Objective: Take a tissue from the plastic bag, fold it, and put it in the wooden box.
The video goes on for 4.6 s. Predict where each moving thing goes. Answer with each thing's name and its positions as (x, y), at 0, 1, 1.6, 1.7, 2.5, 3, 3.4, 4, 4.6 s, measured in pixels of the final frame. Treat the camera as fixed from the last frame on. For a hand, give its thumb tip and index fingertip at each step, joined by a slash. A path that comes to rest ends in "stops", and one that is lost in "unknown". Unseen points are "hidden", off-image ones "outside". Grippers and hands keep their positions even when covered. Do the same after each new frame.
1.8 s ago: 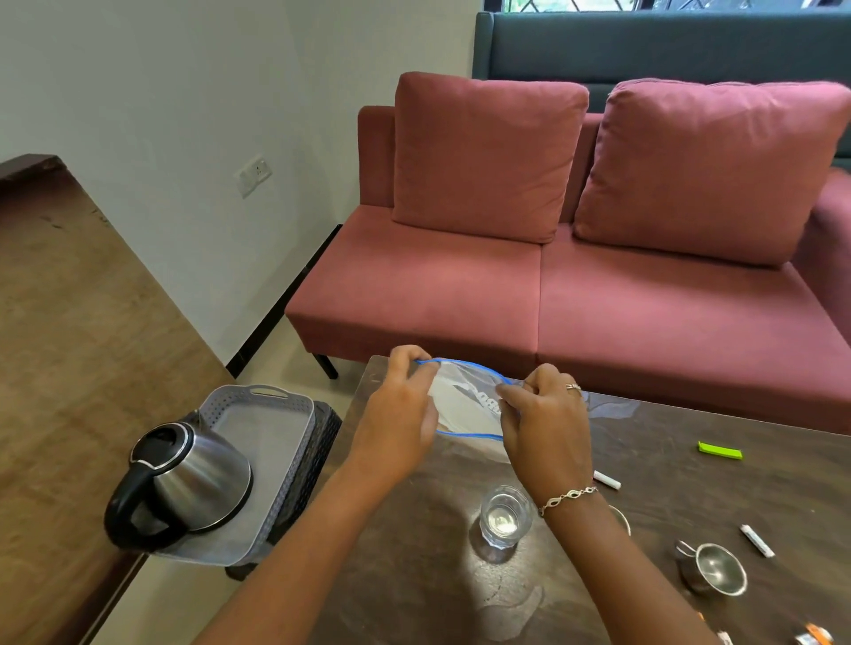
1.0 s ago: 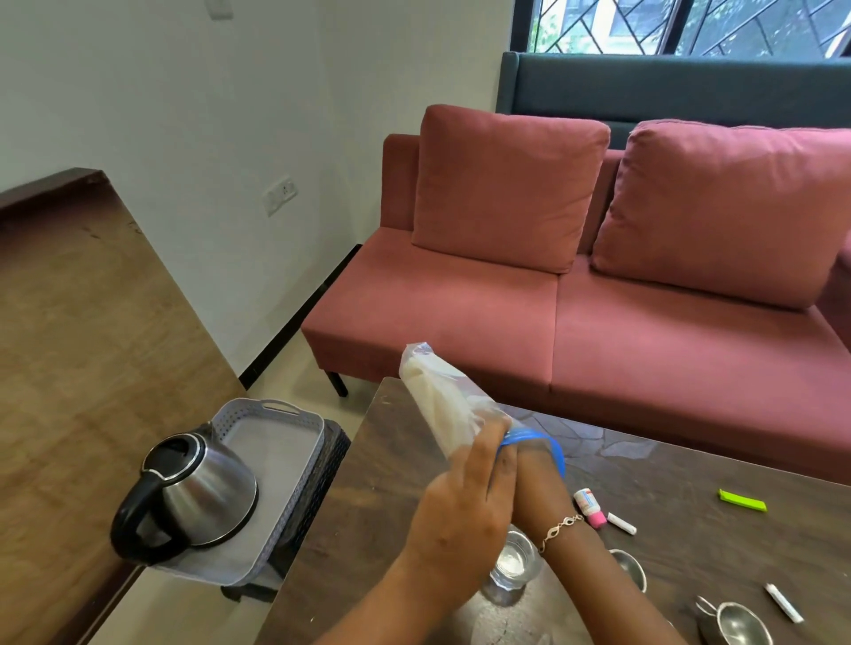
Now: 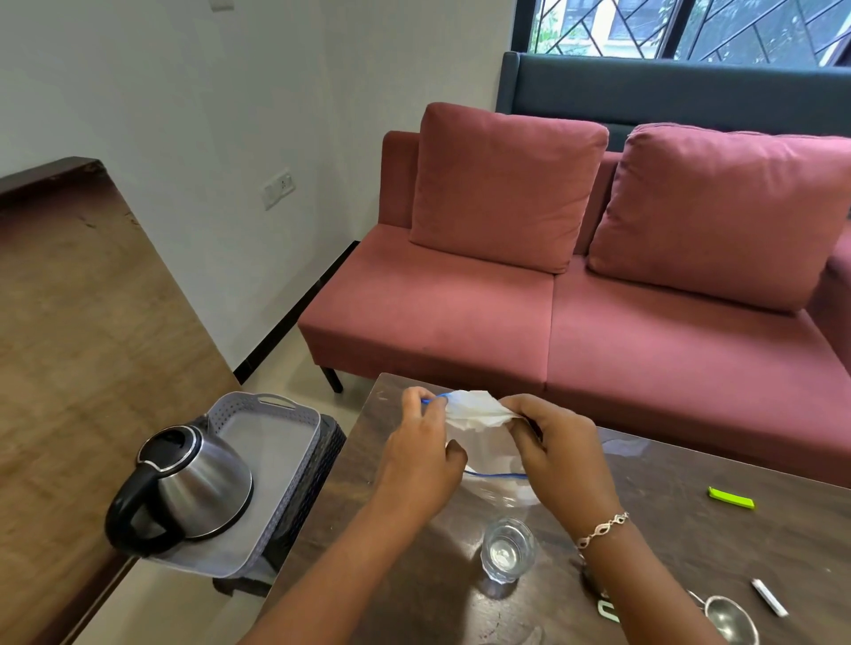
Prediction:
clear zip bag of tissues: (489, 459) (457, 481) (402, 492) (377, 510) (347, 572) (344, 581) (355, 596) stops
white tissue: (476, 410) (561, 365) (435, 452) (413, 472) (399, 491) (416, 474) (412, 465) (417, 453) (446, 459)
left hand: (450, 438)/(449, 397) (450, 436)/(419, 416) (361, 456)/(377, 447) (345, 466)/(356, 467) (318, 502)/(328, 501) (341, 518)/(320, 476) (383, 461)/(397, 466) (392, 432)/(386, 414) (396, 436)/(393, 412)
right hand: (513, 419)/(489, 405) (604, 354)/(575, 349) (442, 483)/(442, 466) (424, 488)/(422, 482) (426, 499)/(409, 491) (439, 473)/(427, 474) (435, 445)/(434, 418) (477, 483)/(486, 430) (514, 452)/(509, 437)

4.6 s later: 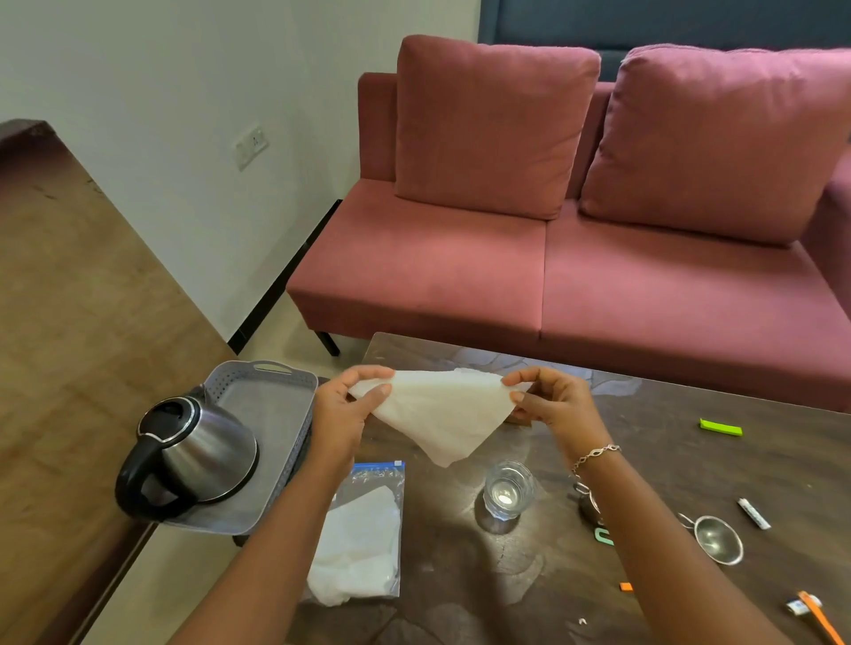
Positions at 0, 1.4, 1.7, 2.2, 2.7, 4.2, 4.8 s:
white tissue: (443, 410) (482, 412) (454, 409) (489, 365) (482, 387) (399, 468) (409, 474)
wooden napkin holder box: (519, 416) (519, 416) (519, 416) (519, 416) (487, 398) (403, 469) (411, 480)
left hand: (392, 391)/(387, 367) (468, 408)/(481, 389) (450, 403)/(453, 379) (441, 415)/(433, 387) (445, 413)/(444, 386) outside/(335, 588) (341, 592)/(357, 537)
right hand: (511, 398)/(505, 384) (509, 309)/(484, 322) (473, 385)/(464, 395) (504, 360)/(505, 356) (510, 378)/(501, 375) (422, 481)/(416, 460) (431, 477)/(426, 461)

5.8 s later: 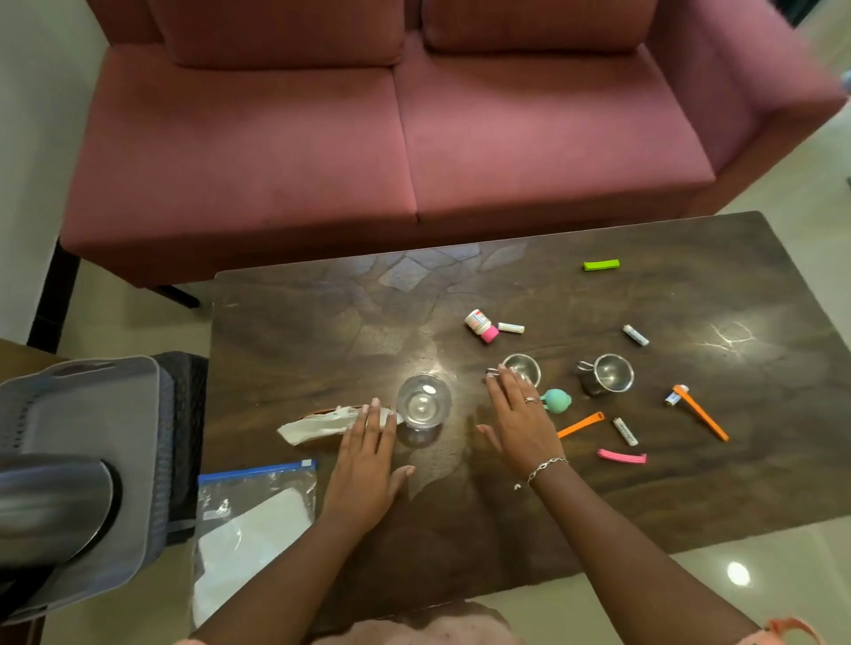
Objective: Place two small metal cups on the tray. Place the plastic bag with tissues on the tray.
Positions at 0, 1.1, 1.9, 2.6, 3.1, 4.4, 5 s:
small metal cup: (520, 372) (513, 378) (511, 354) (211, 338) outside (16, 409) (13, 413)
small metal cup: (610, 374) (611, 373) (600, 359) (309, 323) (85, 363) (86, 399) (74, 400)
left hand: (415, 470)/(391, 423) (480, 373)/(486, 376) (492, 380)/(490, 378) (205, 372)/(196, 375) outside (28, 437)/(11, 438) outside
right hand: (487, 442)/(496, 387) (581, 349)/(581, 356) (571, 374)/(569, 370) (281, 360)/(275, 354) (68, 403)/(54, 400) (83, 431)/(77, 426) (168, 424)/(159, 416)

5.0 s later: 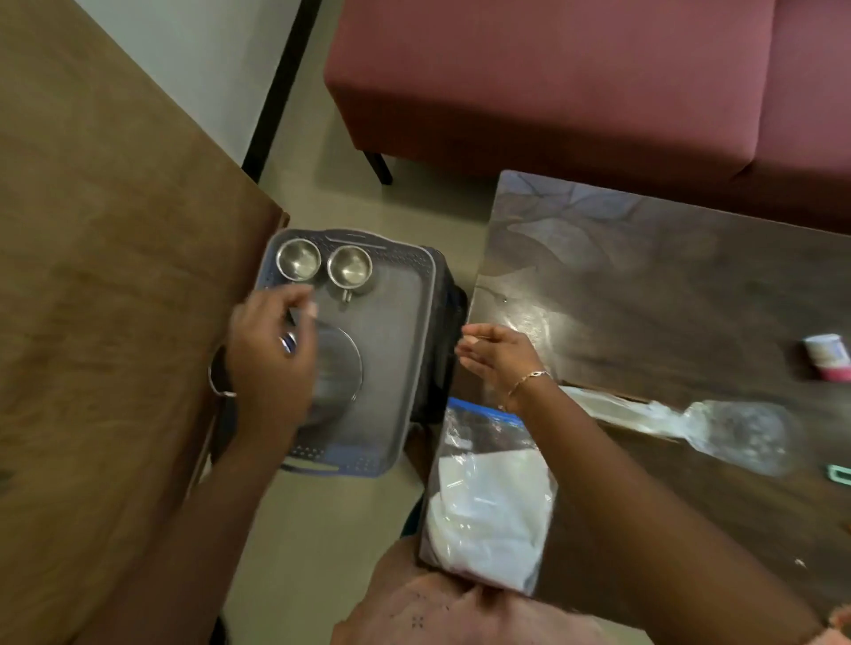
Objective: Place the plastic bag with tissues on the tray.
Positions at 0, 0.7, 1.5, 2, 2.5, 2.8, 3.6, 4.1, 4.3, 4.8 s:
clear zip bag of tissues: (489, 500) (509, 498) (523, 540) outside hidden hidden hidden hidden hidden hidden
left hand: (321, 312)/(324, 302) (523, 522)/(516, 495) (566, 470)/(542, 396) outside unknown
right hand: (471, 346)/(469, 336) (575, 479)/(584, 474) (541, 483)/(556, 487) outside unknown

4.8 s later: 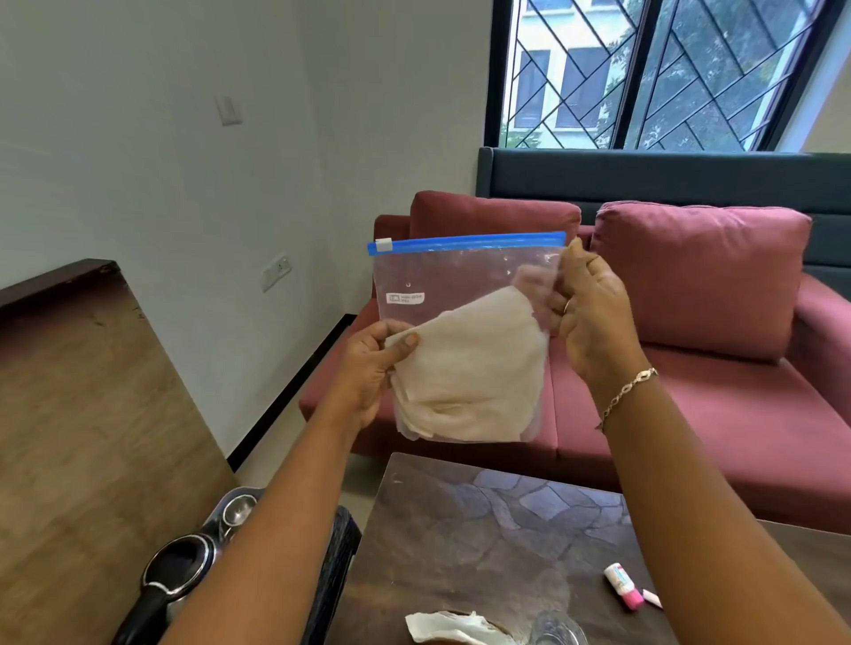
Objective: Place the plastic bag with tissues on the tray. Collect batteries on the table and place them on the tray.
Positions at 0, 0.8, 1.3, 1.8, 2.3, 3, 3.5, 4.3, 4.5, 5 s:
clear zip bag of tissues: (468, 343) (464, 379) (407, 426) (309, 461) (249, 514) (239, 552) (248, 544) (242, 538) stops
left hand: (417, 337)/(415, 335) (410, 363)/(412, 329) (345, 390)/(348, 388) (240, 440)/(244, 434) (199, 480)/(193, 477) (192, 524)/(194, 521) (175, 522)/(199, 510) (377, 513)/(343, 466) (453, 561)/(415, 492) (571, 620)/(528, 543)
right hand: (555, 253)/(547, 258) (516, 352)/(517, 317) (457, 393)/(457, 390) (332, 441)/(324, 440) (265, 485)/(261, 486) (262, 530)/(256, 529) (275, 519)/(263, 502) (414, 531)/(425, 466) (499, 570)/(517, 500) (616, 625)/(642, 555)

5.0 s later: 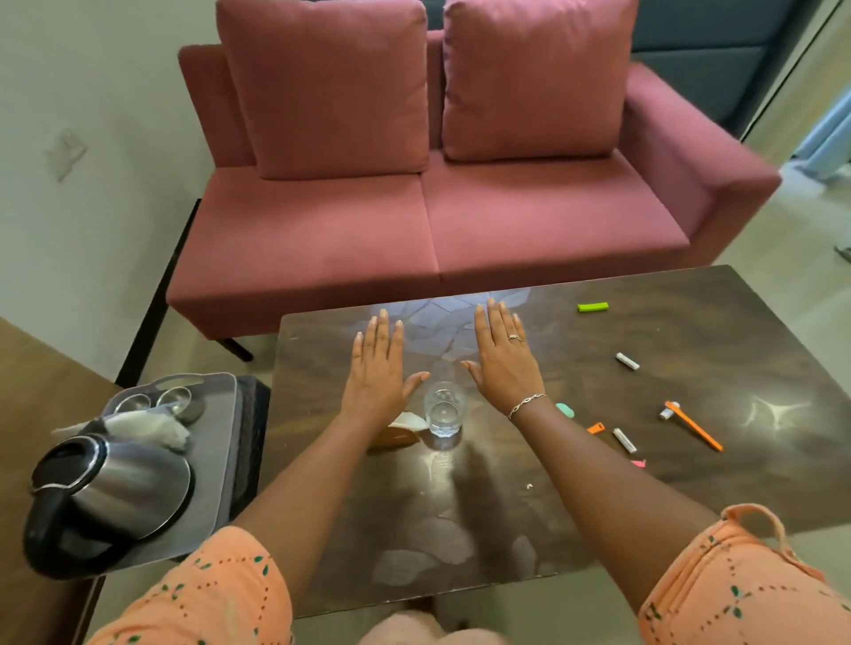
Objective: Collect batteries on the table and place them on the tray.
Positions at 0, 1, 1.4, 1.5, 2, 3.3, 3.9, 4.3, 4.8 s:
white battery: (518, 355) (518, 355) (518, 355) hidden hidden hidden (195, 537) (202, 541) (211, 542)
white battery: (628, 360) (628, 360) (628, 360) (622, 357) (613, 363) (313, 379) (202, 499) (204, 513) (207, 530)
left hand: (430, 369)/(395, 332) (515, 376)/(506, 343) (527, 364)/(527, 353) (525, 361)/(528, 353) (520, 351)/(525, 347) (215, 452)/(222, 453) (191, 530)/(195, 535) (180, 530)/(187, 525) (181, 540)/(199, 524)
right hand: (470, 366)/(483, 311) (615, 387)/(625, 358) (640, 375)/(637, 366) (635, 368)/(629, 357) (624, 359)/(620, 354) (310, 380)/(304, 376) (202, 492)/(195, 495) (196, 508)/(201, 509) (191, 509)/(195, 511)

